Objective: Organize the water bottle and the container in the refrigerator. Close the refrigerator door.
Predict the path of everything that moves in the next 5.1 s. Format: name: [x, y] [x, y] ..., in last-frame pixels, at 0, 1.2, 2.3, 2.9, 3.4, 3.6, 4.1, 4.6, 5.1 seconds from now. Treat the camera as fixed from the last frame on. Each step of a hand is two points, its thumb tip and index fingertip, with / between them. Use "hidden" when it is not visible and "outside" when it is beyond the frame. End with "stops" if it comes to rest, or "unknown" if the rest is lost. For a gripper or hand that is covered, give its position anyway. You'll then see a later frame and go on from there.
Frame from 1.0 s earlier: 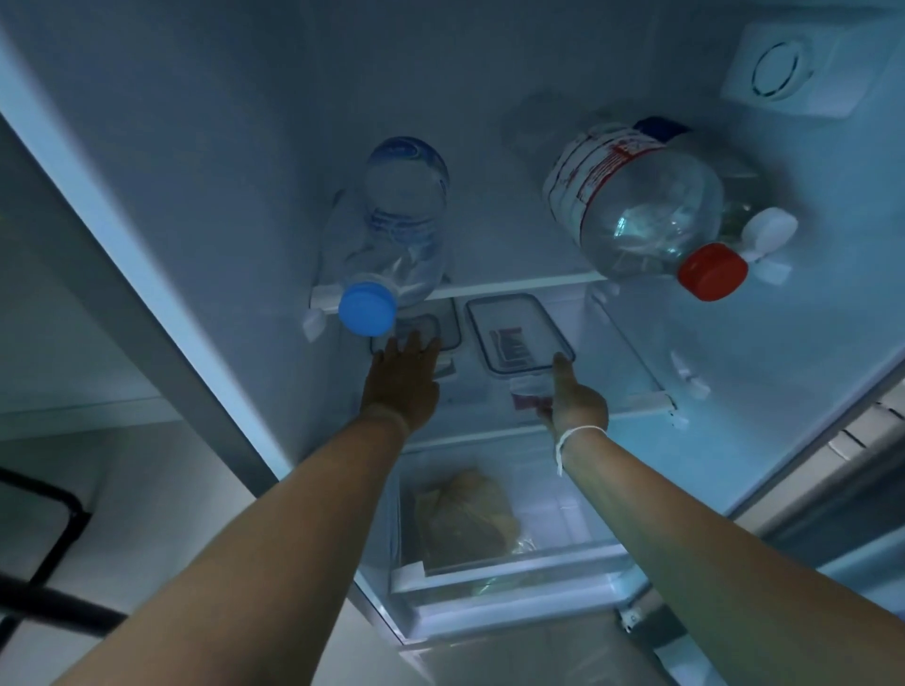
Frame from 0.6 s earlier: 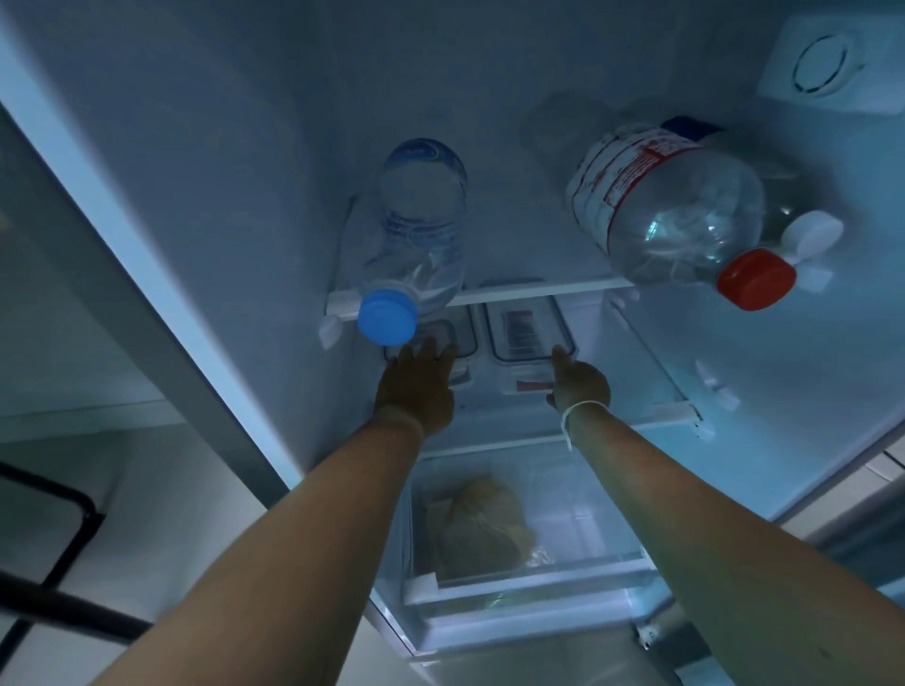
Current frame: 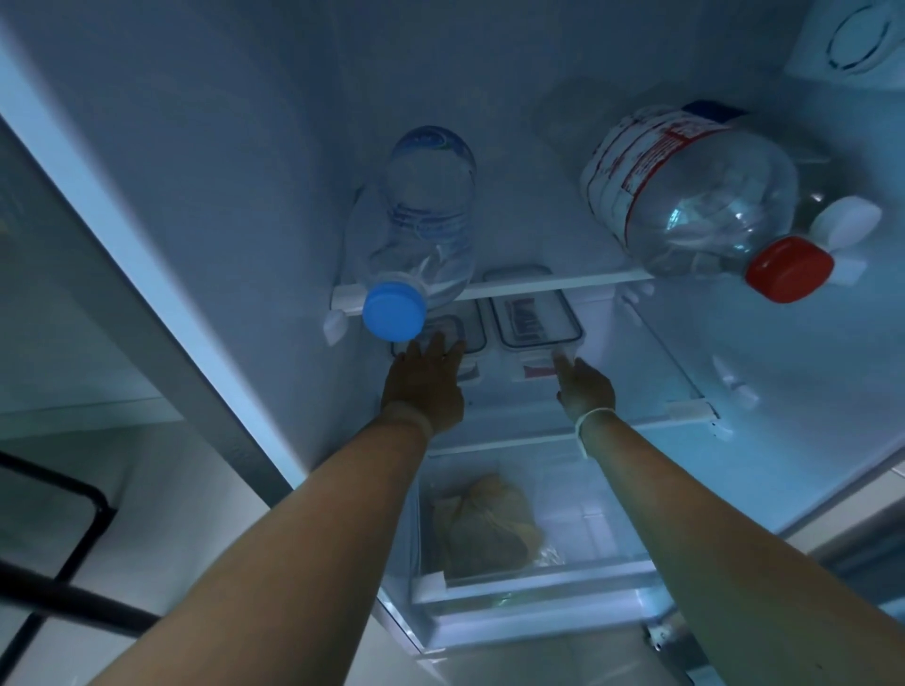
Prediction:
small clear water bottle with blue cap: [423, 229] [423, 229] [508, 188] [556, 181] [549, 203] stops
clear food container with dark-rimmed lid: [536, 321] [555, 330] stops
gray lower refrigerator door: [870, 559] [870, 559] [870, 559] [870, 559] [870, 559] [870, 559] [870, 559] outside outside
left hand: [454, 384]/[458, 330] [488, 421]/[519, 346] [566, 311]/[566, 182] [624, 300]/[603, 179] [761, 470]/[697, 247] outside unknown
right hand: [556, 349]/[567, 362] [603, 424]/[621, 363] [767, 272]/[736, 178] [748, 297]/[740, 178] outside outside unknown

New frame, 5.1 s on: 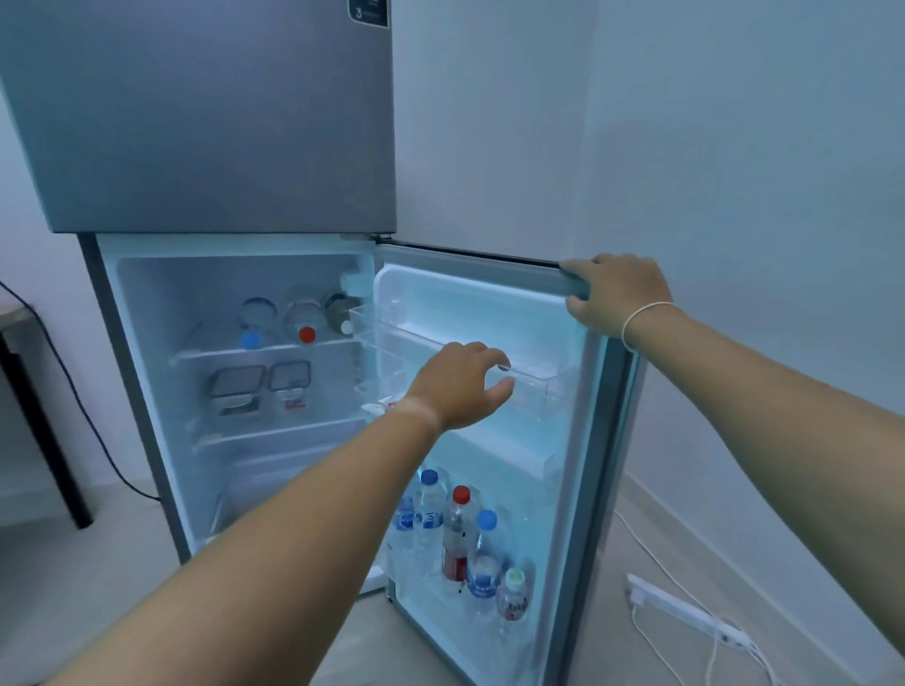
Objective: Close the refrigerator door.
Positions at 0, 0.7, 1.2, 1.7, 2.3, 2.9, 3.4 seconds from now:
gray lower refrigerator door: [492, 460] [407, 521] [276, 514] [246, 443] [250, 393] [254, 368] [245, 362]
left hand: [511, 377]/[507, 365] [336, 387]/[331, 399] [167, 334]/[178, 380] [135, 328]/[136, 307] [135, 317]/[107, 271] [149, 304]/[122, 260] [136, 299]/[119, 242]
right hand: [569, 289]/[561, 257] [421, 277]/[441, 298] [266, 283]/[238, 272] [172, 316]/[172, 278] [213, 288]/[230, 264] [211, 280]/[233, 261] [226, 289]/[224, 247]

